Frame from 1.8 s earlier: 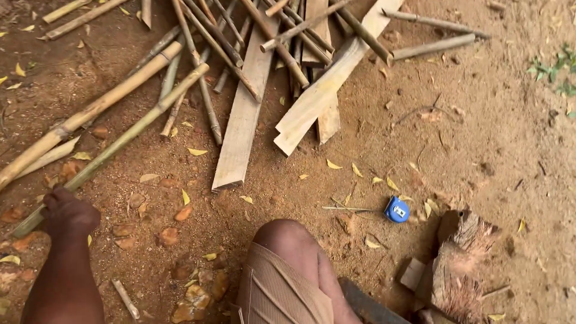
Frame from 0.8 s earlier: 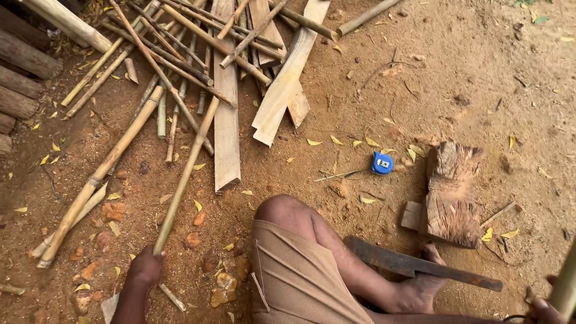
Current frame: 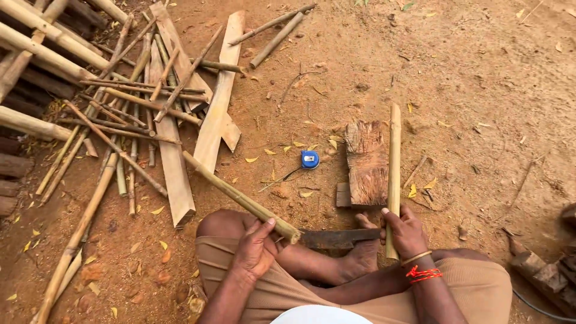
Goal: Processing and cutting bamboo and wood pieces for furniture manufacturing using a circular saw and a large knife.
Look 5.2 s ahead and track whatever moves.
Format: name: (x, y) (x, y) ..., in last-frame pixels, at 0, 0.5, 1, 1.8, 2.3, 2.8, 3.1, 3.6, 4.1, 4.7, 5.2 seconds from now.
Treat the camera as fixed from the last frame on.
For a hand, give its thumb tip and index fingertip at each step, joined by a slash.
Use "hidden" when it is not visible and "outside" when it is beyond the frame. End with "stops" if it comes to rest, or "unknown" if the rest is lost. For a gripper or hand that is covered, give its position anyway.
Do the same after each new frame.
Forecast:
green bamboo pole: (239, 196) (257, 198) (262, 195) (320, 184) (393, 157) (398, 162) (380, 176) (369, 175) (351, 164) (343, 167) (329, 173)
yellow bamboo piece with angled tip: (393, 180) (374, 182) (359, 190) (473, 184) (420, 175) (398, 188) (384, 194) (372, 195) (330, 174) (329, 173) (326, 177)
green circular saw: hidden hidden outside outside outside outside outside outside outside outside (493, 175)
left hand: (272, 220)/(278, 216) (316, 217)/(320, 218) (325, 224)/(327, 225) (290, 178)/(287, 172) (404, 163)/(395, 163) (404, 165)/(390, 161) (369, 198)/(375, 206) (362, 221)/(358, 219) (309, 186)/(313, 182) (304, 187)/(310, 176) (305, 189)/(311, 177)
right hand: (388, 209)/(387, 209) (372, 209)/(373, 211) (361, 215)/(357, 210) (446, 214)/(439, 202) (406, 210)/(408, 201) (380, 212)/(380, 201) (368, 216)/(370, 204) (354, 231)/(365, 226) outside outside (452, 138)/(457, 145)

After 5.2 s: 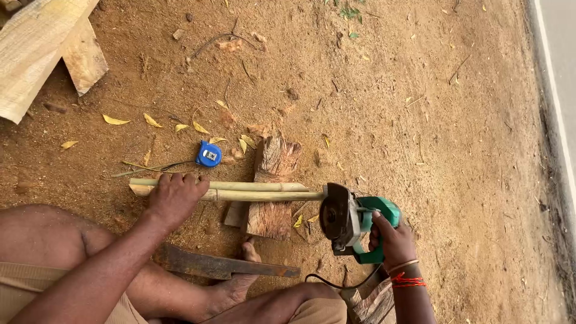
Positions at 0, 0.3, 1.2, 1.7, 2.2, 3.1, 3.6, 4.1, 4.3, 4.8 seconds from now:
green bamboo pole: (236, 193) (234, 193) (231, 183) (225, 185) (213, 173) stops
yellow bamboo piece with angled tip: (220, 186) (221, 186) (222, 193) (222, 196) (160, 168) (229, 184) (242, 192) (250, 197) stops
green circular saw: (356, 223) (348, 217) (344, 206) (363, 213) (402, 241) (391, 237) (363, 199) (348, 177) (347, 176) (348, 167)
left hand: (185, 193)/(199, 178) (185, 192)/(198, 177) (184, 189)/(199, 175) (181, 194)/(207, 174) (236, 210)/(230, 218) (202, 199)/(203, 189) (228, 203)/(227, 196) (235, 206)/(233, 192) stops
right hand: (376, 212)/(375, 219) (358, 205)/(362, 216) (353, 188)/(356, 198) (385, 204)/(379, 211) (436, 240)/(422, 241) (429, 244)/(415, 241) (394, 194)/(384, 197) (366, 162)/(367, 170) (366, 161)/(365, 169) (365, 152)/(365, 161)

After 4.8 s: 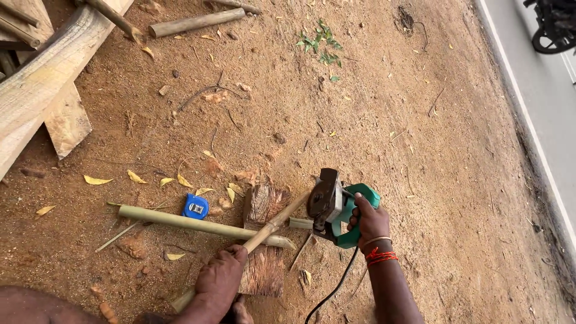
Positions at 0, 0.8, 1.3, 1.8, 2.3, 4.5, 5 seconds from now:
yellow bamboo piece with angled tip: (245, 248) (250, 248) (251, 248) (251, 247) (253, 246) outside outside
green circular saw: (341, 209) (336, 212) (334, 209) (334, 207) (338, 207) outside outside
right hand: (357, 195)/(357, 204) (352, 193)/(353, 204) (347, 191)/(350, 201) (349, 188)/(349, 199) (351, 189)/(351, 200) outside outside

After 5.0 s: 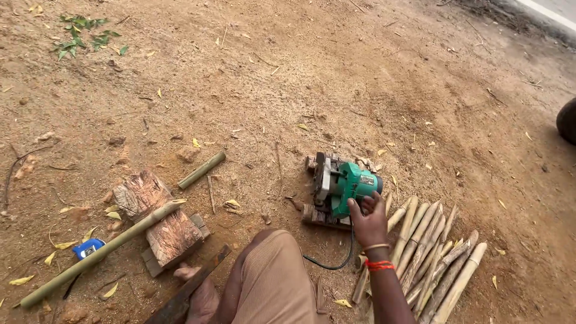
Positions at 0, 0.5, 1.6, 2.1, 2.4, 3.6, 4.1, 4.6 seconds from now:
green circular saw: (344, 186) (274, 191) (227, 202) (226, 202) (234, 201) (245, 183) (249, 183) (243, 187)
tan bamboo piece with blunt ends: (391, 222) (391, 222) (391, 222) (391, 222) (391, 222) (371, 222) (222, 164) (286, 171)
right hand: (352, 204)/(376, 197) (308, 174)/(308, 182) (277, 197)/(270, 205) (273, 202)/(268, 206) (292, 195)/(287, 202) (345, 233)/(340, 239) (226, 205)/(226, 213) (243, 203)/(241, 211)

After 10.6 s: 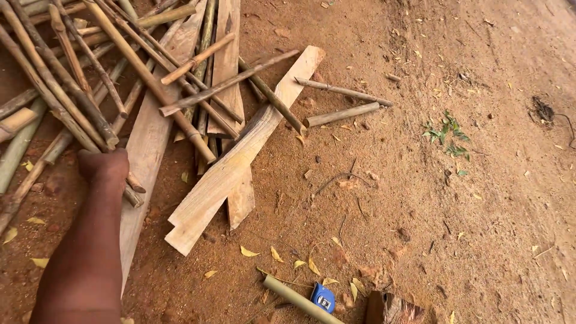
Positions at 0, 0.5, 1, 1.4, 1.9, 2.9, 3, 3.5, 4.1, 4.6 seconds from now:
green bamboo pole: (304, 302) (304, 302) outside outside outside outside outside outside outside outside
thin weathered bamboo stick: (59, 103) (86, 252) outside outside outside outside outside (380, 323) outside outside
long thin brown bamboo stick: (72, 95) (50, 287) outside outside outside outside outside outside outside hidden
short thin brown bamboo stick: (81, 90) (67, 207) outside outside outside outside outside outside outside hidden
left hand: (130, 152)/(101, 149) outside outside outside outside outside outside outside outside outside

